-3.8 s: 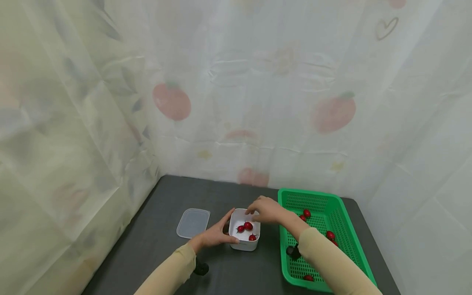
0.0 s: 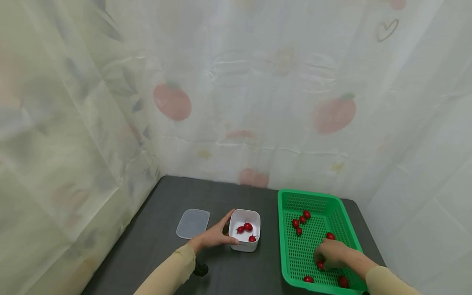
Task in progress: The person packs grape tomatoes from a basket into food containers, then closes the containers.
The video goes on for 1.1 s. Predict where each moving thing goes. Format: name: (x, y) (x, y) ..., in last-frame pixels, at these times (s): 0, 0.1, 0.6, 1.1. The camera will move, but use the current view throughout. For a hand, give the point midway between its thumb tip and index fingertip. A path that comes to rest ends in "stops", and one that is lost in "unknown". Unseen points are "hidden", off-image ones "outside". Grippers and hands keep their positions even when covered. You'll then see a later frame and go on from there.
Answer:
red grape tomato: (321, 265) (321, 266) (318, 261) (303, 228)
right hand: (316, 268) (317, 268) (314, 263) (298, 233)

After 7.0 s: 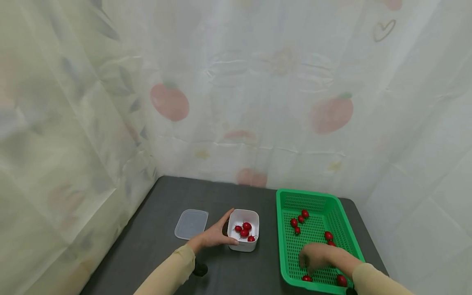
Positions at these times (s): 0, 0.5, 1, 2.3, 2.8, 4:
red grape tomato: (307, 279) (307, 279) (305, 278) (302, 239) (290, 223) (256, 214)

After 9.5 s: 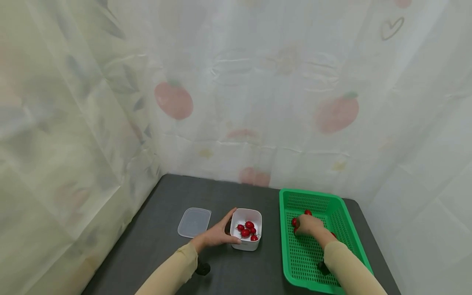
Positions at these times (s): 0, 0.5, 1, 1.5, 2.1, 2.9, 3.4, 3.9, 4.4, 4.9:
red grape tomato: (296, 231) (292, 231) (296, 213) (288, 204) (267, 204) (248, 213) (246, 221) (245, 228) stops
right hand: (295, 233) (292, 232) (292, 217) (283, 207) (261, 206) (243, 216) (241, 224) (241, 230) (244, 224) (256, 214)

